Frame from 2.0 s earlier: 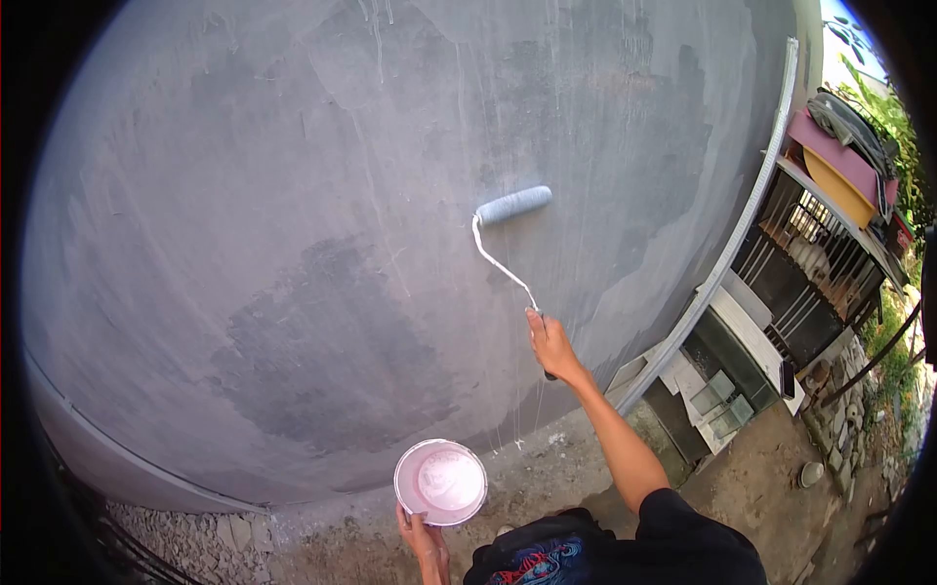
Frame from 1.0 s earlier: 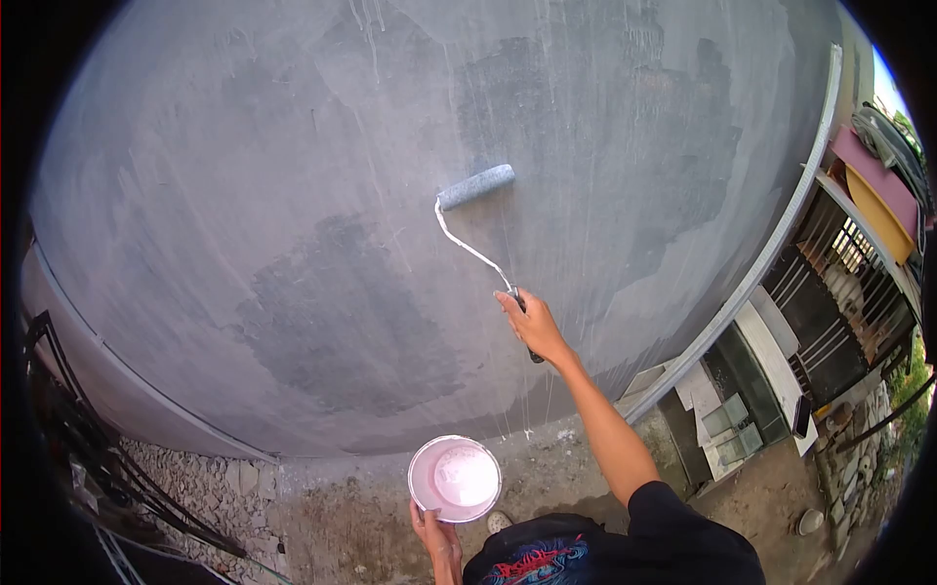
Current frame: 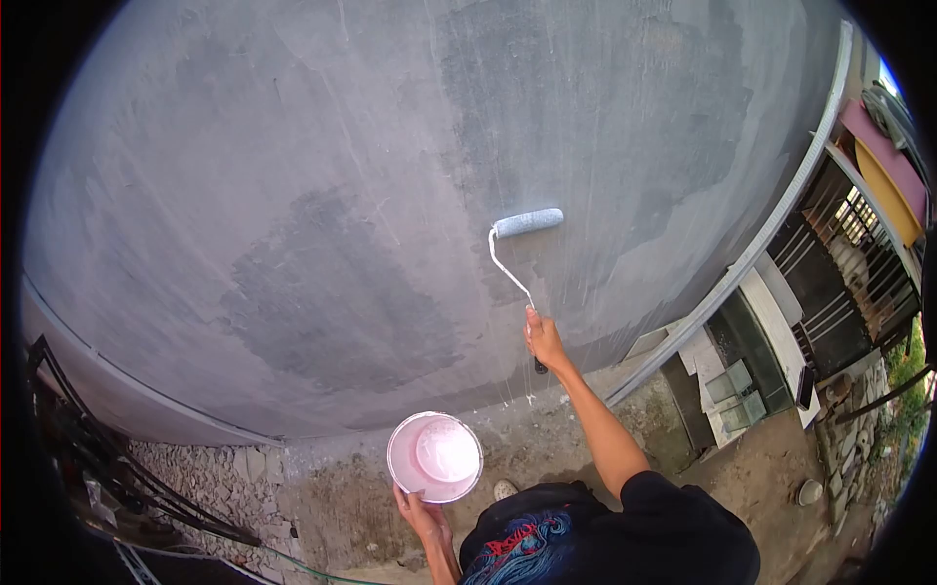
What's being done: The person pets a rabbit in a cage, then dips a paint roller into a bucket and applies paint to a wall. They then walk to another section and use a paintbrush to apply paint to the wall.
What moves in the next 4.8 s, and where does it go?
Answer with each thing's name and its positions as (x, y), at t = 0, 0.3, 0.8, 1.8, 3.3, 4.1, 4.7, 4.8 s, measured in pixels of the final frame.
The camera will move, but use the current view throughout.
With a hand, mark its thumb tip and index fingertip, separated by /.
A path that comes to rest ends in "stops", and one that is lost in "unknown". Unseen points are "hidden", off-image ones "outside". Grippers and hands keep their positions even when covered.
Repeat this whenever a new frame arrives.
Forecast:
paint roller with black handle: (529, 222) (533, 309) (526, 233) (409, 306) (488, 310) (486, 300) (434, 91) (456, 138)
small plastic paint bucket: (435, 458) (442, 458) (448, 451) (427, 450) (393, 440) (400, 450) stops
left hand: (420, 491)/(399, 471) (427, 492)/(406, 471) (432, 483)/(412, 463) (414, 483)/(394, 466) (374, 468)/(361, 450) (380, 477)/(368, 462) (381, 484)/(366, 464) (381, 486)/(369, 468)
right hand: (530, 308)/(531, 338) (547, 367)/(553, 395) (541, 317)/(548, 340) (461, 367)/(486, 372) (495, 369)/(501, 397) (491, 364)/(497, 391) (435, 206)/(456, 235) (450, 241)/(465, 265)

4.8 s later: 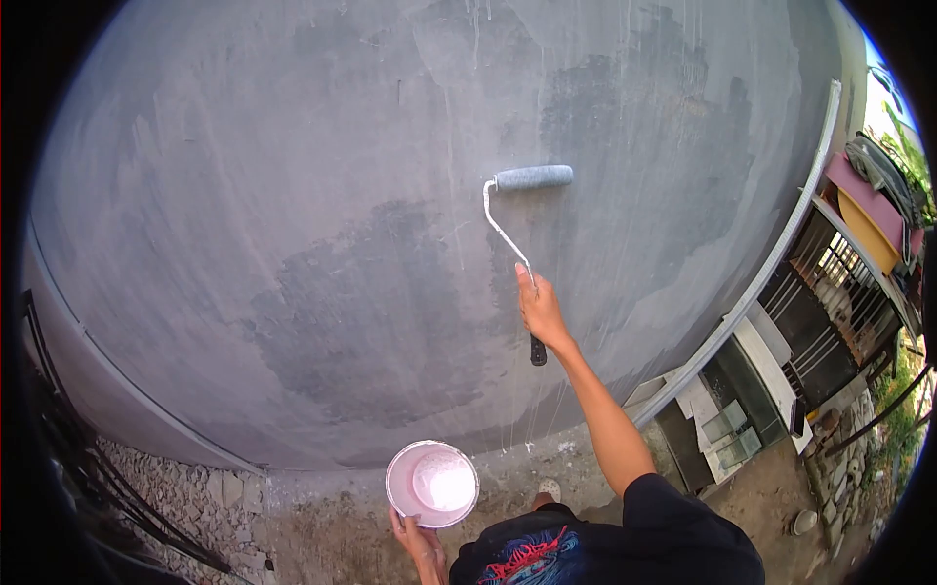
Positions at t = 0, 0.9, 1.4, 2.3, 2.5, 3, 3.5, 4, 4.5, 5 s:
paint roller with black handle: (533, 178) (478, 162) (488, 296) (477, 232) (483, 190) (495, 263) (497, 319) (508, 73) (544, 352) (641, 459)
small plastic paint bucket: (432, 484) (425, 507) (424, 488) (406, 494) (408, 495) (416, 493) (422, 493) (429, 482) (433, 486) (480, 533)
left hand: (412, 514)/(396, 496) (412, 538)/(390, 519) (406, 519)/(389, 500) (395, 527)/(372, 508) (394, 526)/(374, 507) (400, 522)/(379, 503) (407, 522)/(388, 503) (412, 513)/(392, 494) (415, 518)/(395, 497) (464, 565)/(440, 547)
right hand: (519, 268)/(526, 293) (483, 259)/(484, 298) (491, 365)/(493, 389) (466, 310)/(461, 343) (483, 274)/(482, 307) (495, 334)/(497, 364) (497, 379)/(497, 404) (499, 165)/(495, 208) (553, 396)/(556, 419) (633, 498)/(632, 508)

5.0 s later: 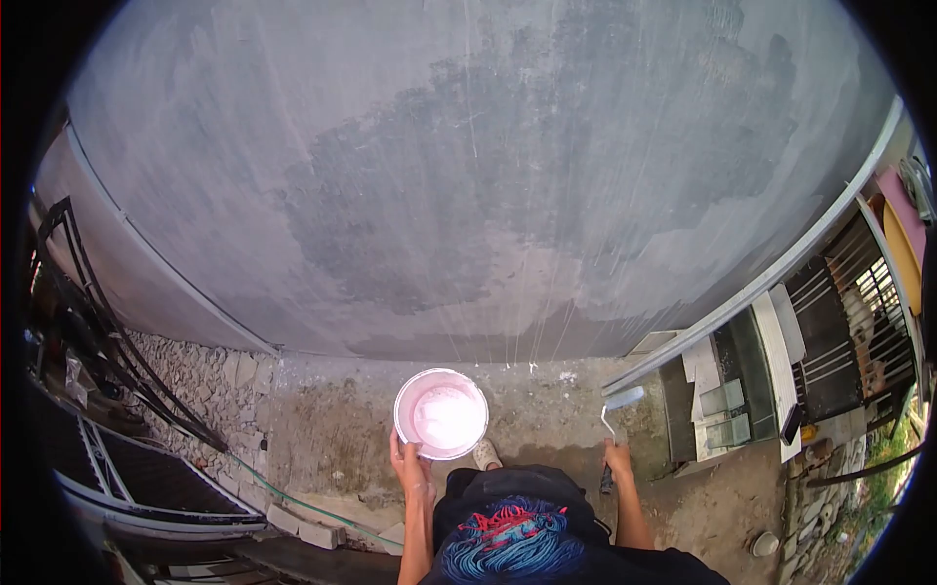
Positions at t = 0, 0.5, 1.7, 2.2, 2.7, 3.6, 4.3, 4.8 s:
paint roller with black handle: (625, 398) (602, 380) (510, 471) (526, 486) (530, 481) (501, 475) (488, 477) (457, 471)
small plastic paint bucket: (441, 414) (488, 458) (525, 486) (537, 485) (539, 480) (520, 483) (505, 483) (472, 465)
left hand: (416, 442)/(401, 420) (460, 489)/(440, 461) (500, 513)/(479, 484) (509, 507)/(490, 479) (509, 501)/(492, 473) (489, 505)/(473, 476) (476, 500)/(461, 473) (444, 479)/(433, 452)
right hand: (607, 436)/(603, 447) (616, 476)/(623, 459) (571, 513)/(566, 496) (596, 521)/(583, 500) (601, 523)/(597, 502) (572, 521)/(567, 505) (558, 521)/(555, 507) (529, 513)/(528, 497)

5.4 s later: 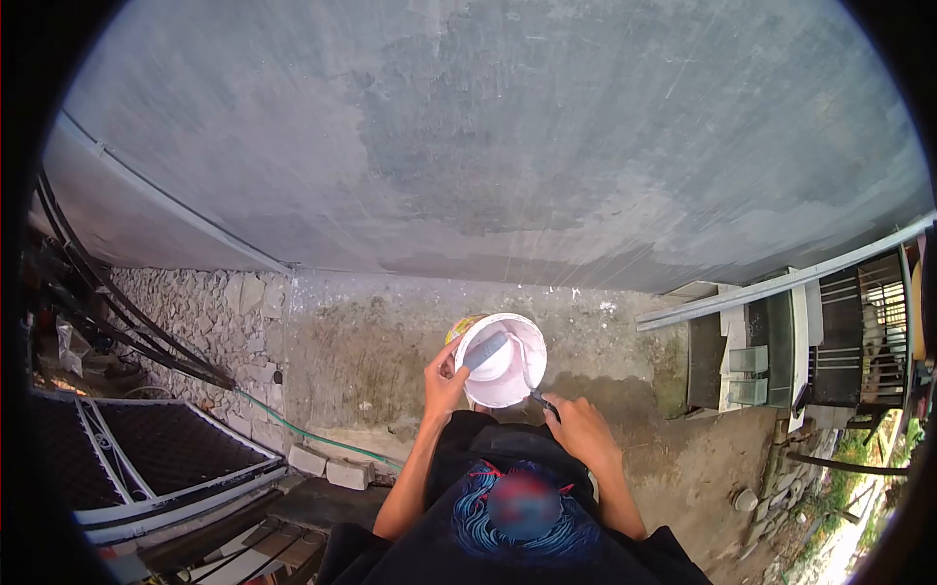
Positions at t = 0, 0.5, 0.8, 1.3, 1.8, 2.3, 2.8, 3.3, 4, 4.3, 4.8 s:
paint roller with black handle: (485, 351) (485, 325) (482, 335) (481, 333) (598, 273) (693, 129) outside hidden outside hidden outside
small plastic paint bucket: (498, 358) (498, 342) (488, 340) (473, 336) (531, 312) (608, 275) (546, 320) (489, 305) (506, 319) (515, 318) (492, 317)
left hand: (465, 371)/(461, 339) (465, 351)/(465, 318) unknown
right hand: (550, 415)/(549, 401) (542, 392)/(541, 377) (540, 400)/(542, 388) (549, 412)/(555, 395) (613, 396)/(616, 392) (714, 279)/(712, 268) (725, 154)/(723, 136) unknown

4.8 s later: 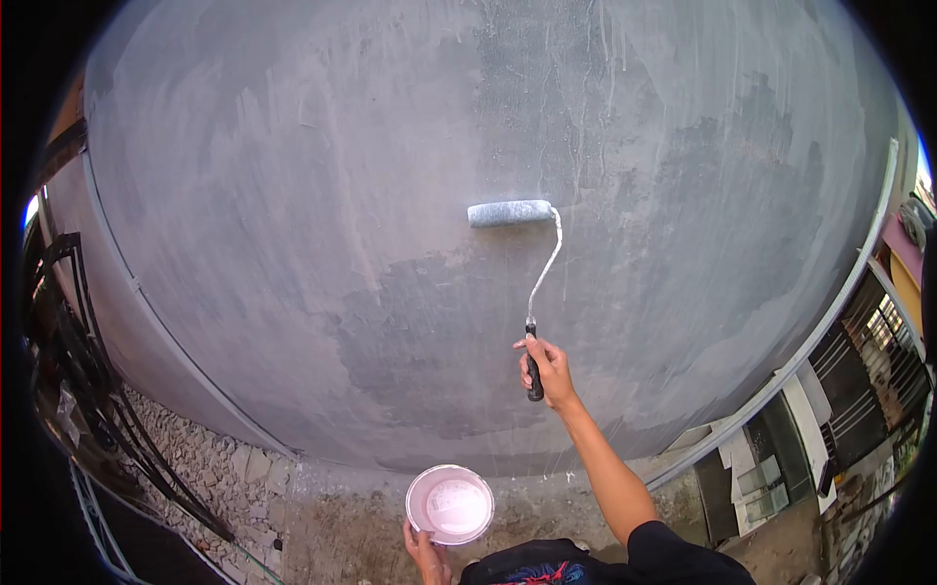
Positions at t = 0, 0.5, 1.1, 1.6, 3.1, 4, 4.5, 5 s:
paint roller with black handle: (509, 214) (452, 50) (469, 234) (410, 120) (317, 135) (316, 147) (369, 290) (337, 241)
small plastic paint bucket: (449, 505) (445, 492) (401, 498) (394, 503) (350, 483) (310, 455) (288, 455) (299, 456)
left hand: (429, 531)/(412, 513) (420, 516)/(406, 499) (378, 521)/(365, 501) (373, 526)/(361, 508) (332, 510)/(319, 495) (288, 473)/(282, 458) (267, 467)/(265, 452) (276, 468)/(276, 452)
right hand: (532, 335)/(517, 347) (499, 194)/(492, 227) (496, 352)/(489, 368) (428, 261)/(420, 287) (350, 262)/(360, 299) (330, 274)/(335, 307) (367, 382)/(369, 404) (332, 339)/(336, 363)

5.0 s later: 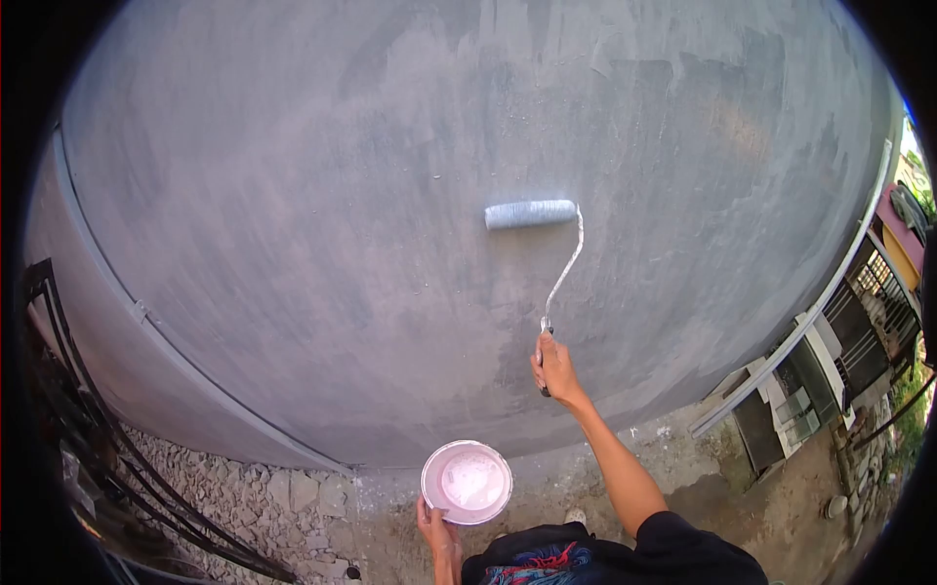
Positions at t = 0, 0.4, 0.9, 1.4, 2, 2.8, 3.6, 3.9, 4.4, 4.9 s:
paint roller with black handle: (530, 215) (516, 255) (495, 321) (487, 231) (499, 370) (449, 259) (447, 256) (479, 378) (401, 177) (396, 215)
small plastic paint bucket: (466, 483) (455, 483) (447, 494) (433, 498) (428, 506) (429, 509) (419, 508) (419, 506) (420, 511) (408, 513)
left hand: (443, 508)/(426, 489) (432, 508)/(417, 489) (423, 516)/(409, 500) (413, 524)/(395, 505) (405, 529)/(389, 512) (407, 534)/(392, 516) (399, 533)/(385, 516) (397, 530)/(383, 514) (395, 536)/(381, 520) (390, 540)/(373, 522)
right hand: (545, 333)/(539, 360) (547, 359)/(549, 385) (510, 406)/(511, 430) (505, 349)/(505, 380) (518, 442)/(519, 467) (475, 367)/(482, 392) (469, 368)/(474, 394) (499, 448)/(505, 471) (430, 319)/(434, 351) (418, 340)/(426, 367)

